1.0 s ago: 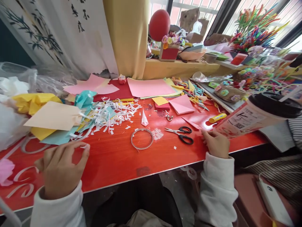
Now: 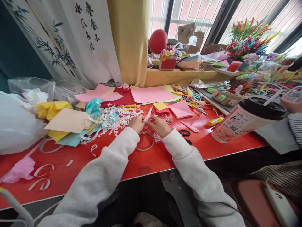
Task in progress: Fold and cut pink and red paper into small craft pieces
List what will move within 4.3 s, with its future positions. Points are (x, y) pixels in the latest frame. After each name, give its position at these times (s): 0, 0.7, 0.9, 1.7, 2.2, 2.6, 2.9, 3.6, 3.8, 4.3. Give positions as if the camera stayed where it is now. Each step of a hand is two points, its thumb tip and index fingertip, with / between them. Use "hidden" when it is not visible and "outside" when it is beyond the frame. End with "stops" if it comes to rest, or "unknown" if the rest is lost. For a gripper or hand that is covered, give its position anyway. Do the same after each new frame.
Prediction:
kite-shaped folded pink paper piece: (148, 115) (136, 128) (138, 128) (142, 128) (144, 131) (142, 131) (142, 132) (138, 131) (140, 129) (136, 129)
left hand: (147, 124)/(145, 123) (134, 129)/(131, 127) (134, 133)/(136, 133) (137, 138)/(139, 136) (137, 138)/(139, 136) (138, 138)/(139, 138) (137, 139)/(139, 138) (80, 115)/(80, 113) (100, 118)/(96, 122) (134, 132)/(134, 136)
right hand: (147, 123)/(148, 122) (138, 138)/(138, 141) (139, 137)/(139, 140) (142, 140)/(137, 139) (142, 141)/(139, 141) (142, 141)/(139, 142) (142, 142)/(139, 143) (142, 141)/(142, 142) (144, 139)/(144, 140) (143, 138)/(141, 139)

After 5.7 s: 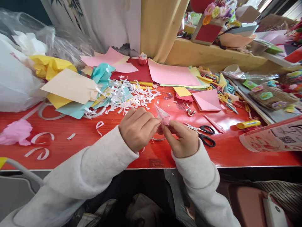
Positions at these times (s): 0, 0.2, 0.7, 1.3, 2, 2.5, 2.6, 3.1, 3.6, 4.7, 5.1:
kite-shaped folded pink paper piece: (163, 115) (164, 116) (164, 117) (167, 113) (155, 126) (158, 120) (159, 124) (158, 118) stops
left hand: (158, 124)/(159, 122) (158, 124)/(158, 123) (158, 123)/(159, 123) (114, 96)/(109, 100) (145, 115)/(146, 116) (144, 108)/(144, 106) (153, 118)/(154, 115) (159, 122)/(161, 120) (158, 122)/(158, 123) stops
right hand: (164, 127)/(159, 126) (164, 127)/(159, 126) (164, 128)/(160, 126) (169, 123)/(168, 124) (162, 130)/(158, 127) (165, 124)/(162, 124) (164, 123)/(161, 123) (167, 124)/(160, 123) (166, 127)/(156, 122) (166, 129)/(157, 124) (166, 129)/(158, 125)

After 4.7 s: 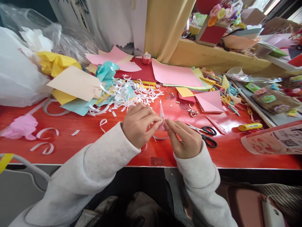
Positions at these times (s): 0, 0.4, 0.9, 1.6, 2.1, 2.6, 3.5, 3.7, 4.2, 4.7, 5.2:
kite-shaped folded pink paper piece: (162, 118) (162, 118) (162, 118) (162, 118) (162, 121) (161, 125) (162, 129) stops
left hand: (161, 120)/(161, 121) (162, 121)/(162, 122) (163, 121)/(161, 123) (161, 122)/(161, 123) (162, 124)/(164, 123) (160, 125)/(162, 125) (163, 125)/(160, 126) (163, 126)/(160, 126) (163, 127)/(160, 127) (160, 126)/(160, 127) (160, 127)/(160, 128)

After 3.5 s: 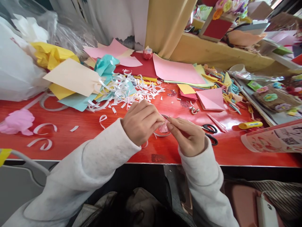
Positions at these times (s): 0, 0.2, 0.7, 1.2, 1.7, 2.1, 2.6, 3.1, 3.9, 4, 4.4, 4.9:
kite-shaped folded pink paper piece: (163, 125) (163, 126) (163, 126) (163, 126) (163, 127) (163, 126) (163, 126) (164, 127) (162, 118) (162, 118) (162, 119) (160, 123)
left hand: (165, 122)/(161, 123) (165, 122)/(161, 123) (165, 124)/(161, 124) (162, 122)/(161, 123) (162, 123)/(161, 124) (162, 124)/(162, 124) (163, 124)/(163, 123) (163, 123)/(161, 124) (134, 102)/(131, 101) (135, 104)/(132, 105) (136, 103)/(137, 108) (156, 119)/(153, 117)
right hand: (169, 126)/(163, 123) (169, 126)/(162, 122) (169, 127)/(161, 123) (168, 127)/(162, 123) (169, 127)/(160, 124) (169, 127)/(160, 123) (169, 126)/(161, 122) (168, 127)/(161, 122) (173, 123)/(169, 117) (173, 123)/(168, 118) (172, 124)/(168, 119) (168, 124)/(160, 121)

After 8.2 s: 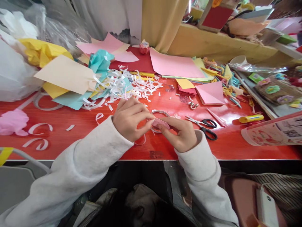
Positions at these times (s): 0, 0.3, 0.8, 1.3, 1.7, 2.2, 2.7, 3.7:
kite-shaped folded pink paper piece: (160, 124) (160, 120) (170, 115) (157, 125) (161, 126) hidden (261, 117) (257, 113)
left hand: (153, 119)/(154, 120) (143, 108)/(143, 109) (131, 100)/(130, 95) (140, 108)/(141, 106) (145, 114)/(148, 106) (136, 94)/(141, 94) (120, 88)/(126, 83) unknown
right hand: (160, 126)/(153, 124) (160, 124)/(154, 120) (164, 123)/(161, 113) (164, 149)/(154, 114) (159, 127)/(152, 119) (204, 133)/(201, 122) (229, 118)/(231, 116) (232, 114)/(230, 112)

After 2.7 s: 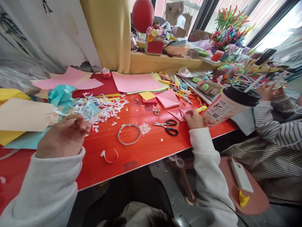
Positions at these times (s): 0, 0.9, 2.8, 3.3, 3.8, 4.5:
kite-shaped folded pink paper piece: (184, 114) (184, 112) hidden (188, 106) stops
right hand: (184, 115)/(185, 114) (185, 112)/(184, 110) (163, 104)/(163, 99) unknown

